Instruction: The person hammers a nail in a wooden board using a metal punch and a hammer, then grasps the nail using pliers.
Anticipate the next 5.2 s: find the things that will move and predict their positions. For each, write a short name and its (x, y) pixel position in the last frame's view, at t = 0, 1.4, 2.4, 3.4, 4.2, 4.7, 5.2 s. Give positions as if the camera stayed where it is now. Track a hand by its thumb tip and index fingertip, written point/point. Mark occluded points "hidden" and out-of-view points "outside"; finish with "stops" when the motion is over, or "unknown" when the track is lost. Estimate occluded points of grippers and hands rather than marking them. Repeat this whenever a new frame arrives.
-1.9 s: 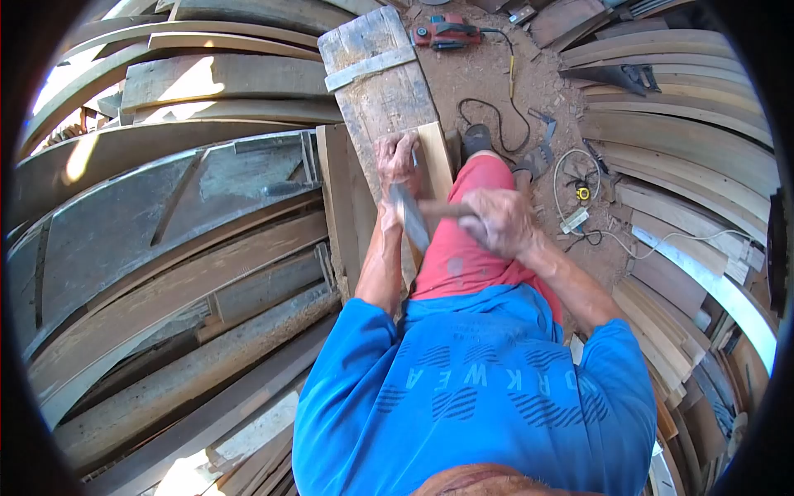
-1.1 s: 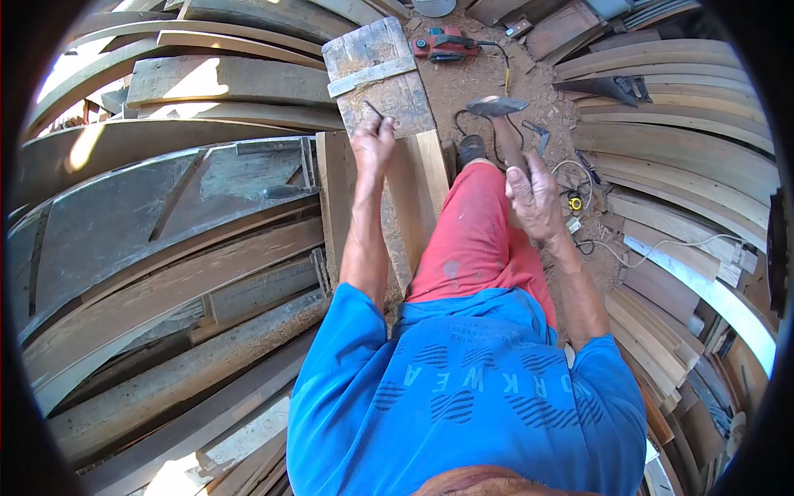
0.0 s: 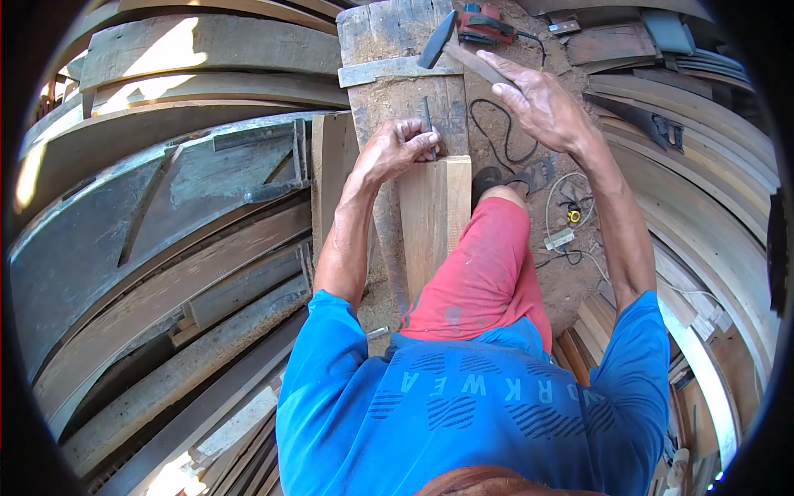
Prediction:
wooden-handled hammer: (478, 64) (475, 31) (506, 56) (507, 96) (488, 53) (530, 99) (533, 162)
thin metal punch: (428, 122) (431, 124) (430, 131) (438, 127) (437, 131) (424, 156) (438, 181)
left hand: (436, 134)/(432, 146) (439, 137)/(433, 148) (434, 134)/(433, 140) (445, 121)/(440, 137) (443, 124)/(439, 139) (430, 166)/(426, 174) (436, 187)/(433, 183)
right hand: (497, 88)/(484, 57) (493, 62)/(472, 35) (516, 81)/(509, 51) (518, 122)/(513, 85) (502, 83)/(484, 54) (538, 125)/(535, 95) (533, 191)/(536, 158)

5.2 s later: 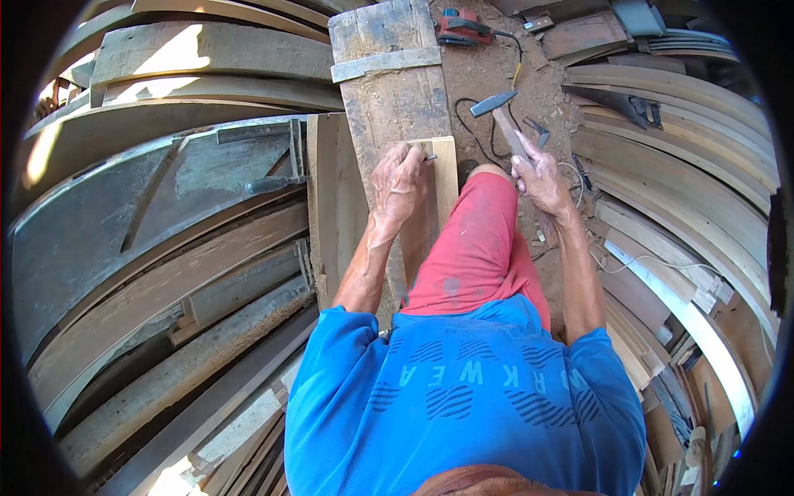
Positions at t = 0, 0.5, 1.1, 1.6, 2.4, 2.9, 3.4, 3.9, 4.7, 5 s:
wooden-handled hammer: (511, 135) (520, 143) (522, 174) (449, 182) (438, 224) (458, 174) (515, 185) (517, 178) (514, 169) (511, 165)
thin metal punch: (426, 159) (390, 143) (399, 151) (403, 156) (407, 152) (405, 153) (397, 133) (399, 125) (415, 146) (441, 204)
left hand: (423, 165)/(421, 161) (393, 138)/(396, 127) (407, 151)/(406, 149) (411, 152)/(412, 149) (413, 154)/(412, 156) (416, 154)/(413, 152) (387, 121)/(395, 127) (395, 106)/(401, 116) (417, 155)/(417, 144) (442, 200)/(444, 196)
right hand: (514, 160)/(514, 133) (515, 179)/(515, 154) (522, 214)/(526, 172) (475, 199)/(458, 163) (461, 243)/(439, 204) (472, 215)/(470, 166) (512, 214)/(508, 181) (515, 204)/(516, 174) (511, 188)/(509, 167) (508, 186)/(511, 161)

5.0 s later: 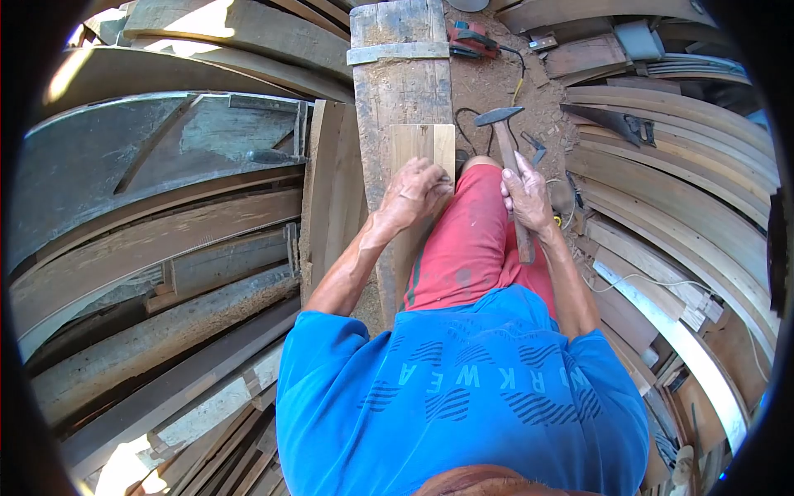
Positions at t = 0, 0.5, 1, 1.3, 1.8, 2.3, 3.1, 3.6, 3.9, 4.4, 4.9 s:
wooden-handled hammer: (507, 153) (496, 142) (462, 191) (429, 207) (431, 216) (442, 207) (518, 112) (492, 58) (497, 41) (488, 53) (510, 140)
thin metal punch: (438, 184) (398, 127) (411, 150) (409, 156) (414, 154) (413, 151) (427, 102) (432, 104) (432, 102) (428, 102) (427, 107)
left hand: (439, 180)/(441, 176) (409, 121)/(411, 117) (415, 140)/(419, 136) (416, 140)/(417, 135) (425, 143)/(424, 135) (421, 140)/(422, 132) (434, 102)/(426, 111) stops
right hand: (504, 170)/(508, 151) (495, 172)/(499, 137) (470, 215)/(470, 183) (449, 227)/(444, 194) (453, 225)/(448, 194) (454, 224)/(454, 193) (522, 134)/(520, 96) (498, 79)/(488, 55) (501, 57)/(495, 36) (495, 65)/(484, 47) (513, 153)/(510, 136)

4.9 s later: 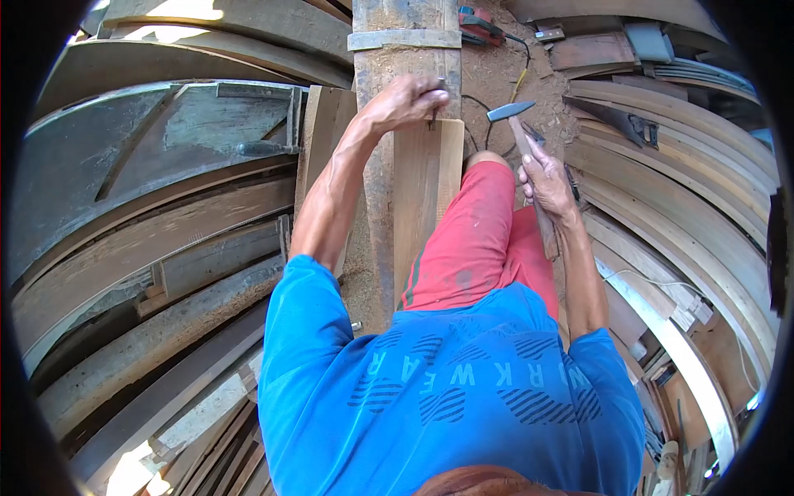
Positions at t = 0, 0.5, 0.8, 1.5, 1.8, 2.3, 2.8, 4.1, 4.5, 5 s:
wooden-handled hammer: (521, 141) (543, 167) (526, 199) (531, 202) (514, 166) (470, 200) (512, 127) (520, 179) (558, 185) (558, 196)
thin metal punch: (437, 102) (406, 149) (420, 151) (432, 147) (434, 142) (432, 141) (434, 131) (423, 161) (450, 140) (449, 143)
left hand: (447, 96)/(440, 103) (410, 147)/(409, 145) (426, 160)/(426, 157) (428, 162)/(429, 161) (429, 160)/(423, 160) (426, 154)/(429, 146) (436, 139)/(434, 139) (434, 163)/(426, 161) (446, 149)/(446, 148) (445, 153)/(444, 152)
right hand: (524, 157)/(521, 136) (540, 213)/(548, 163) (528, 245)/(541, 196) (533, 247)/(559, 198) (521, 217)/(529, 160) (499, 217)/(489, 182) (523, 177)/(527, 121) (523, 214)/(527, 176) (549, 232)/(562, 186) (546, 246)/(568, 199)

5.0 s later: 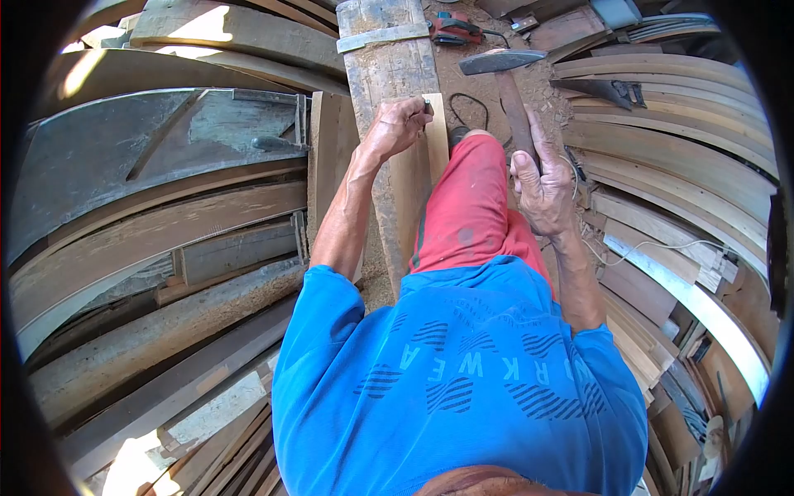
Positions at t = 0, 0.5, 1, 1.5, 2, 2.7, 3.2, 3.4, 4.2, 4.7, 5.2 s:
wooden-handled hammer: (514, 108) (528, 106) (492, 111) (513, 105) (508, 92) (525, 122) (510, 127) (510, 134) (491, 118) (470, 117) (455, 126)
thin metal punch: (428, 108) (433, 109) (430, 110) (436, 103) (434, 102) (448, 109) (407, 125) (379, 114) (408, 121) (414, 119) (415, 121)
left hand: (425, 116)/(425, 116) (430, 117)/(429, 116) (430, 118)/(430, 116) (437, 108)/(432, 110) (440, 108)/(430, 114) (449, 114)/(441, 114) (416, 130)/(400, 124) (388, 115)/(385, 114) (408, 118)/(409, 118) (416, 124)/(417, 125) (419, 121)/(414, 124)
right hand: (516, 153)/(525, 111) (508, 147)/(520, 107) (505, 138)/(508, 103) (513, 137)/(516, 109) (509, 126)/(511, 100) (527, 150)/(526, 128) (511, 159)/(510, 133) (511, 168)/(512, 138) (497, 163)/(503, 119) (484, 157)/(482, 107) (477, 156)/(475, 120)

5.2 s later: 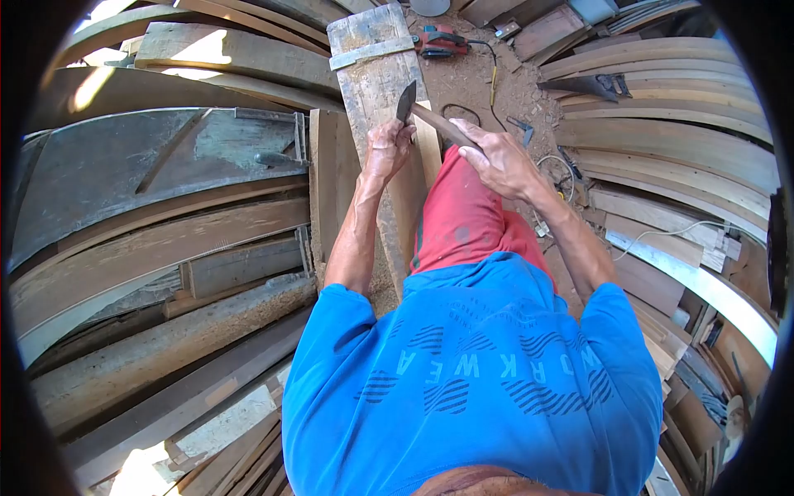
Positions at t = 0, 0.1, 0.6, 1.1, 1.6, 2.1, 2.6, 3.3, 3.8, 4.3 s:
wooden-handled hammer: (442, 125) (451, 117) (467, 168) (476, 164) (484, 159) (498, 126) (460, 120) (455, 109) (437, 121) (443, 111)
thin metal punch: (407, 128) (403, 115) (384, 118) (413, 160) (365, 116) (404, 123) (414, 120) (405, 119) stops
left hand: (410, 127)/(406, 131) (407, 122)/(404, 128) (394, 118)/(397, 119) (421, 174)/(422, 169) (383, 117)/(374, 117) (406, 118)/(407, 118) (413, 125)/(411, 128) (409, 125)/(407, 129) (408, 129)/(403, 133) (410, 132)/(409, 134)
right hand: (464, 151)/(460, 118) (462, 147)/(458, 117) (461, 196)/(464, 192) (471, 193)/(468, 189) (477, 187)/(472, 184) (499, 164)/(496, 141) (475, 151)/(473, 109) (471, 142)/(467, 101) (463, 153)/(452, 116) (460, 141)/(454, 98)

